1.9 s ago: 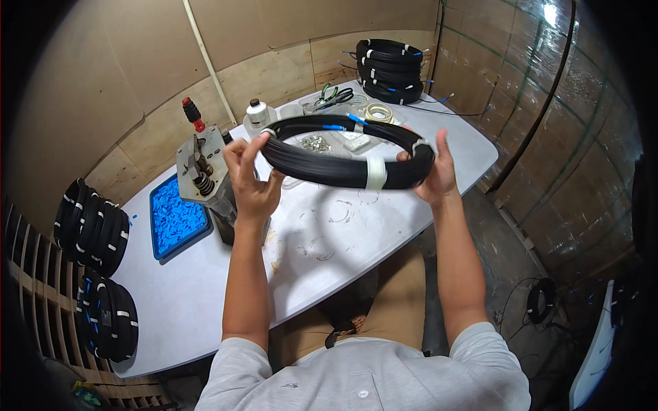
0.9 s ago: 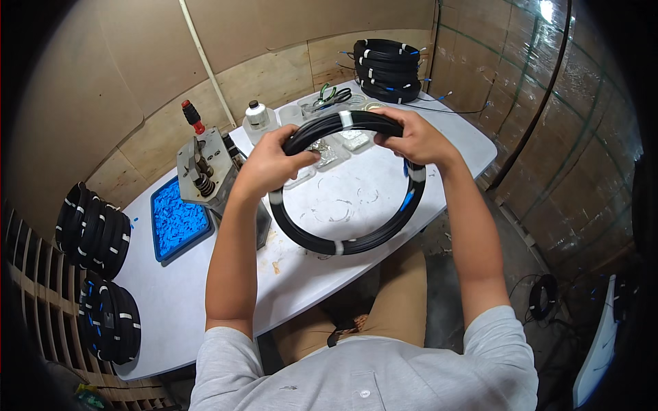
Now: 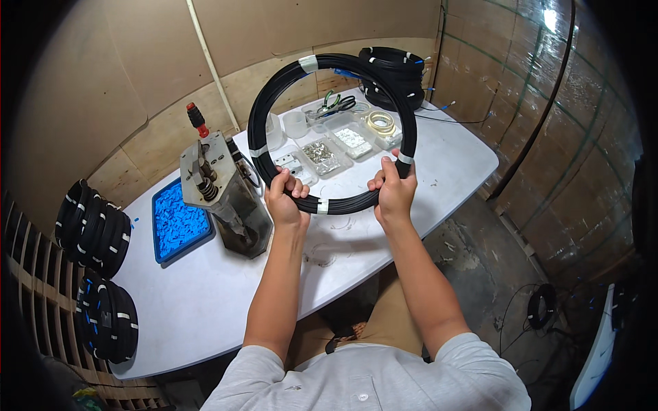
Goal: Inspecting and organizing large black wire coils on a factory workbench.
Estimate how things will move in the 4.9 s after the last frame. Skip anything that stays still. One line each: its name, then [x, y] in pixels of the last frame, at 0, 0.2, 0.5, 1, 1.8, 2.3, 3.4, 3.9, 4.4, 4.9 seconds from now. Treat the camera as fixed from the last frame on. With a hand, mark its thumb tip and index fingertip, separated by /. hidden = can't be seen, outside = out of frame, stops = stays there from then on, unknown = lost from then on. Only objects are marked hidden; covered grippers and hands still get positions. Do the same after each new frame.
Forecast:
black wire coil with white tape bands: [332, 134] [331, 133] [332, 135] [332, 135] [324, 144] [340, 150] [298, 166] [207, 210] [124, 299] [92, 318]
left hand: [285, 170]/[281, 172] [286, 175]/[284, 175] [287, 176]/[281, 178] [283, 172]/[279, 174] [295, 144]/[292, 135] [261, 161]/[281, 141] [224, 217]/[229, 201] [144, 262]/[145, 231] [124, 353]/[96, 339] [89, 356]/[79, 351]
right hand: [384, 157]/[391, 153] [384, 155]/[394, 145] [392, 155]/[391, 153] [391, 163]/[395, 161] [374, 179]/[401, 155] [404, 161]/[401, 152] [386, 151]/[384, 132] [296, 171]/[289, 140] [160, 243]/[151, 220] [96, 276]/[98, 262]

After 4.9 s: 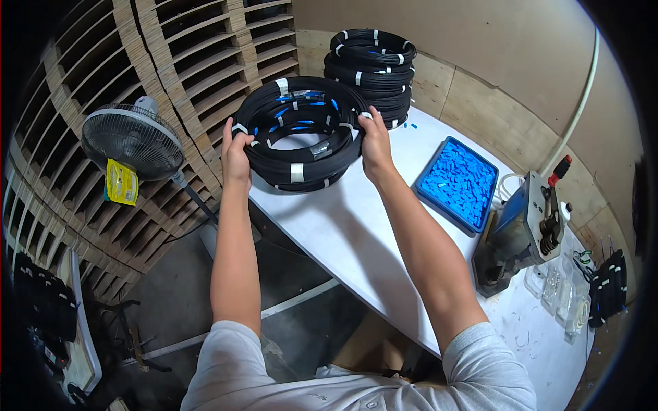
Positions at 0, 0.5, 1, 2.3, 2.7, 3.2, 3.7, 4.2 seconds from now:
left hand: [248, 138]/[237, 119] [257, 124]/[247, 116] [256, 121]/[247, 115] [252, 121]/[246, 115] stops
right hand: [362, 117]/[368, 108] [345, 106]/[358, 98] [347, 103]/[354, 97] [343, 107]/[353, 96] stops

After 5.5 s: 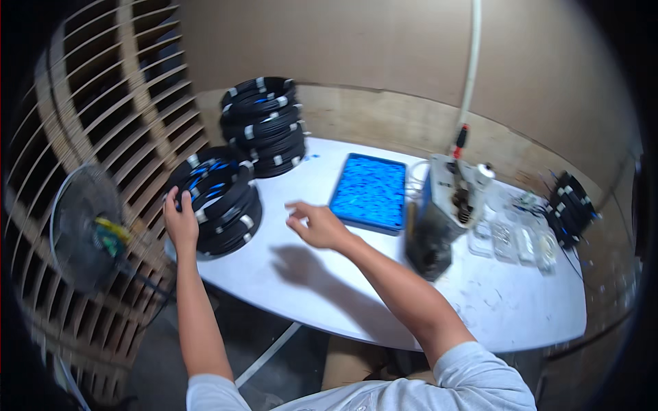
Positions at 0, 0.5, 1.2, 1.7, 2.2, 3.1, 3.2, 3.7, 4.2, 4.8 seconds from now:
black wire coil with white tape bands: [209, 184] [193, 176] stops
black wire coil with loose connector ends: [579, 199] [579, 199] [579, 199] [571, 194] [571, 198] [586, 218] [585, 233] [575, 278] [567, 284] [568, 284]
left hand: [186, 194]/[179, 190] [506, 289]/[511, 281] [561, 214]/[560, 213] [560, 185]/[548, 176] [554, 192]/[549, 190] [570, 199]/[559, 186] [568, 213]/[559, 204] [548, 248]/[547, 248] [551, 267]/[544, 249] [536, 272]/[540, 246]
right hand: [291, 222]/[290, 207] [520, 300]/[520, 293] [583, 263]/[580, 264] [587, 221]/[585, 225] [582, 217]/[581, 229] [597, 248]/[595, 253] [595, 266]/[592, 270] [585, 310]/[585, 315] [578, 322]/[579, 315] [577, 324]/[583, 311]

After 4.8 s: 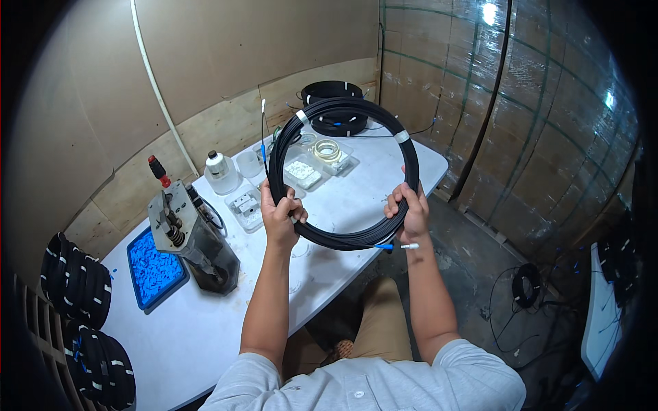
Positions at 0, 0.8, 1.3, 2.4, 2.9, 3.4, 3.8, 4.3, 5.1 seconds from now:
black wire coil with loose connector ends: [343, 174] [335, 179] [338, 169] [337, 142] [336, 154] [340, 158] [336, 180] [339, 184] [336, 167]
left hand: [294, 201]/[280, 178] [284, 200]/[279, 185] [284, 184]/[281, 170] [277, 154]/[279, 149] [283, 162]/[283, 164] [286, 162]/[284, 165] [283, 172]/[282, 165] [279, 175]/[281, 166] [278, 171]/[278, 169]
right hand: [405, 183]/[402, 167] [394, 179]/[385, 170] [392, 180]/[393, 173] [400, 148]/[416, 135] [385, 152]/[389, 137] [395, 151]/[391, 129] [403, 132]/[380, 139] [398, 136]/[390, 143] [388, 164]/[395, 153]

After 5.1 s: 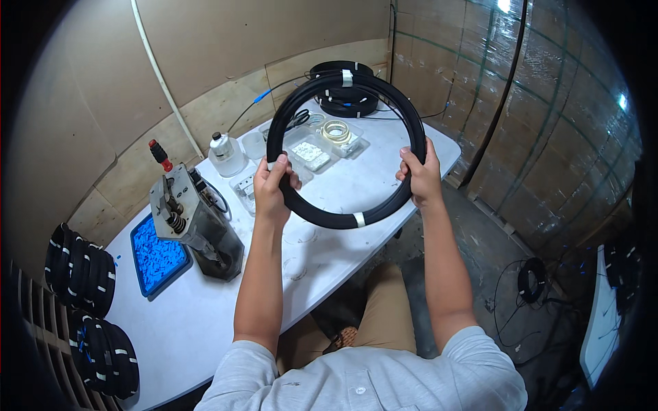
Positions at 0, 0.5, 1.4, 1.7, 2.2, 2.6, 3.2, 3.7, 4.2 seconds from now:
black wire coil with loose connector ends: [345, 150] [345, 205] [343, 216] [342, 216] [342, 216] [341, 217] [348, 217] [345, 218] [341, 216]
left hand: [283, 154]/[283, 151] [302, 195]/[292, 187] [302, 209]/[295, 202] [299, 210]/[291, 202] [299, 210]/[291, 202] [300, 210]/[293, 203] [304, 209]/[295, 202] [301, 211]/[293, 204] [300, 207]/[290, 195]
right hand: [400, 148]/[408, 137] [381, 184]/[384, 178] [380, 196]/[382, 184] [377, 197]/[379, 181] [376, 197]/[379, 182] [372, 193]/[378, 182] [304, 186]/[307, 183] [317, 185]/[311, 179] [373, 203]/[375, 181]

